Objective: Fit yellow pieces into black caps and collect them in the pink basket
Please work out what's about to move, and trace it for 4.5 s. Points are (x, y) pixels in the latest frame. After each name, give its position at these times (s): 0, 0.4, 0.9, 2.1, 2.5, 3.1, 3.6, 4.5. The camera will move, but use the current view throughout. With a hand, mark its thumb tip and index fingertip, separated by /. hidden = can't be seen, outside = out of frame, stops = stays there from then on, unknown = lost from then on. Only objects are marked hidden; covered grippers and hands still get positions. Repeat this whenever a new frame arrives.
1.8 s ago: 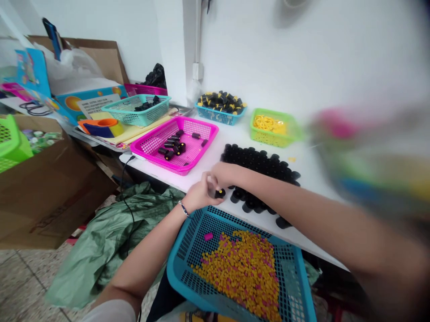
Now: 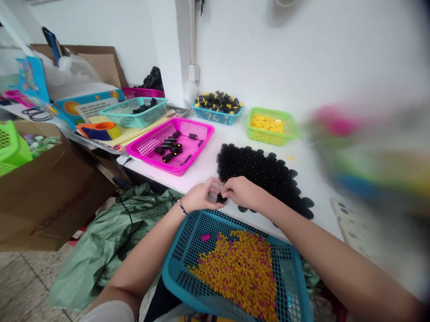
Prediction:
black cap: hidden hidden hidden (248, 204) (240, 206) (224, 193) stops
small yellow piece: hidden hidden hidden hidden hidden hidden (233, 204) (224, 192)
left hand: (223, 208)/(222, 186) (222, 208)/(220, 180) (222, 208)/(220, 180) (245, 211)/(246, 199) (241, 213)/(241, 205) (224, 201)/(225, 185) stops
right hand: (224, 193)/(221, 197) (223, 195)/(221, 196) (220, 199)/(217, 197) (254, 287)/(245, 288) (260, 288)/(251, 290) (262, 281)/(251, 284) (236, 207)/(233, 210) (230, 203)/(220, 196)

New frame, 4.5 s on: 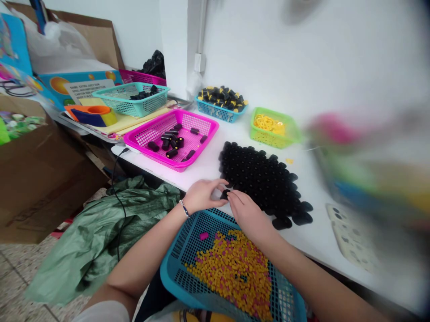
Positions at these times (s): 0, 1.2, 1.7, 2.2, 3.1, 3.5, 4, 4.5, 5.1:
black cap: (225, 194) (216, 162) hidden hidden hidden hidden hidden hidden hidden
black cap: hidden (253, 198) (251, 198) (241, 202) (233, 200) (234, 202) (238, 202) (209, 139) hidden
small yellow piece: (228, 192) (215, 160) hidden hidden hidden hidden hidden hidden hidden
small yellow piece: hidden hidden hidden hidden hidden (236, 199) (222, 172) (204, 136) hidden
left hand: (226, 202)/(229, 184) (216, 173)/(212, 155) (245, 201)/(248, 194) (241, 208)/(240, 203) (231, 209)/(235, 189) (233, 209)/(238, 198) (240, 207)/(235, 203) (213, 152)/(207, 123) (264, 216)/(262, 209)
right hand: (234, 204)/(224, 195) (248, 291)/(243, 291) (249, 288)/(242, 288) (250, 274)/(246, 279) (245, 211)/(233, 199) (253, 213)/(238, 199) (259, 274)/(243, 266) (254, 287)/(246, 290) (262, 291)/(248, 287)

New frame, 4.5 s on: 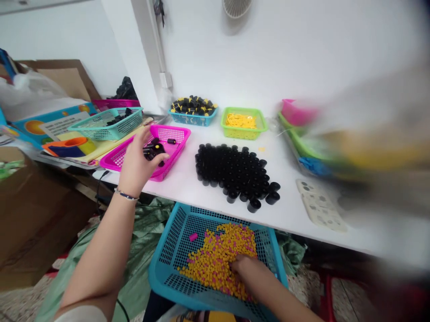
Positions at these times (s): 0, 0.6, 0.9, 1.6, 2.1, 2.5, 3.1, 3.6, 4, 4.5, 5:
black cap: hidden (230, 195) (207, 196) (204, 196) (203, 196) (203, 197) (205, 195) (158, 152) hidden hidden hidden
black cap: (254, 205) (254, 205) (254, 205) (254, 205) (254, 205) (254, 205) (254, 205) (254, 205) (254, 205) (238, 207) (205, 194)
small yellow piece: hidden hidden hidden (205, 193) (203, 193) (193, 184) (175, 167) (158, 151) hidden hidden hidden
left hand: (170, 158)/(157, 136) (233, 203)/(231, 198) (212, 202)/(212, 196) (208, 204)/(207, 183) (207, 205)/(204, 181) (207, 204)/(205, 182) (206, 203)/(208, 194) (167, 162)/(155, 144) (241, 206)/(244, 201) (236, 212)/(236, 203) (203, 201)/(206, 186)
right hand: (243, 273)/(237, 277) (250, 274)/(239, 274) (243, 269)/(238, 272) (209, 193)/(206, 197) (203, 194)/(203, 194) (201, 195)/(203, 194) (234, 238)/(236, 249) (243, 282)/(237, 279) (249, 276)/(241, 272) (248, 272)/(241, 272) (229, 244)/(226, 252)

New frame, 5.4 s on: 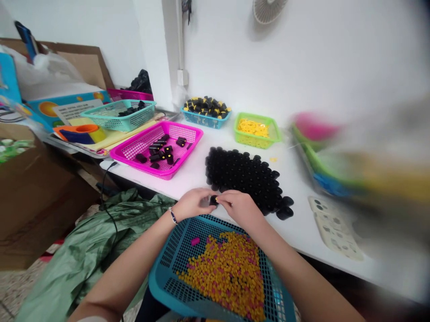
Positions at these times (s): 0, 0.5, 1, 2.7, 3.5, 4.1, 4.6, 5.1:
black cap: hidden hidden hidden hidden hidden hidden (227, 210) (211, 204)
black cap: hidden hidden hidden hidden hidden hidden (238, 212) (221, 202)
left hand: (214, 208)/(219, 197) (214, 209)/(218, 198) (215, 209)/(219, 198) (262, 231)/(258, 196) (249, 222)/(244, 190) (247, 221)/(248, 202) (233, 219)/(227, 195) (221, 211)/(220, 190)
right hand: (219, 200)/(214, 201) (224, 208)/(215, 201) (235, 204)/(223, 195) unknown

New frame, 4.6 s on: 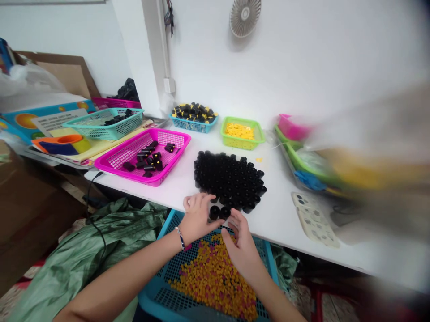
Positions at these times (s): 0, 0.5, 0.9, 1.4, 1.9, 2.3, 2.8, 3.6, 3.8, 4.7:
black cap: (214, 212) (199, 207) (195, 203) (194, 202) (193, 203) (193, 204) (193, 204) (196, 204) (195, 205) hidden
black cap: (225, 213) (209, 204) (204, 200) stops
left hand: (221, 220)/(214, 197) (209, 214)/(207, 193) (206, 213)/(200, 189) (199, 210)/(195, 189) (200, 211)/(198, 200) (199, 211)/(196, 201) (197, 210)/(196, 202) (199, 209)/(196, 202) (200, 210)/(198, 204) (207, 208)/(207, 199)
right hand: (226, 229)/(232, 211) (215, 237)/(210, 228) (218, 272)/(214, 272) (230, 272)/(221, 278) (200, 207)/(195, 209) (199, 203)/(191, 206) (204, 213)/(195, 203) (227, 267)/(222, 270) (230, 275)/(224, 275) (240, 278)/(232, 282)

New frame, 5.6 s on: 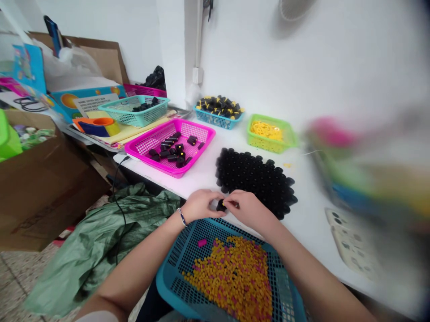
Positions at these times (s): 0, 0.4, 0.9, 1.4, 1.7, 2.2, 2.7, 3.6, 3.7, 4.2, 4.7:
black cap: (221, 206) (222, 205) (221, 202) (221, 203) (183, 149) hidden hidden hidden hidden hidden hidden
black cap: hidden hidden hidden hidden hidden (239, 198) (232, 207) (226, 206) (226, 207) (229, 207) (201, 158)
small yellow piece: hidden hidden (223, 198) (199, 167) (183, 145) hidden hidden hidden hidden hidden hidden
left hand: (225, 215)/(225, 202) (224, 217)/(223, 189) (224, 213)/(223, 190) (226, 212)/(224, 204) (200, 159)/(193, 131) (242, 205)/(240, 196) (231, 215)/(233, 198) (228, 215)/(232, 194) (227, 215)/(233, 195) (230, 214)/(230, 210) (205, 169)/(205, 156)
right hand: (228, 203)/(225, 209) (222, 203)/(224, 203) (224, 199)/(224, 196) (252, 275)/(251, 276) (248, 301)/(247, 293) (249, 295)/(247, 282) (251, 240)/(242, 239) (237, 219)/(223, 208) (235, 219)/(221, 206) (262, 237)/(259, 226) (260, 302)/(249, 293)

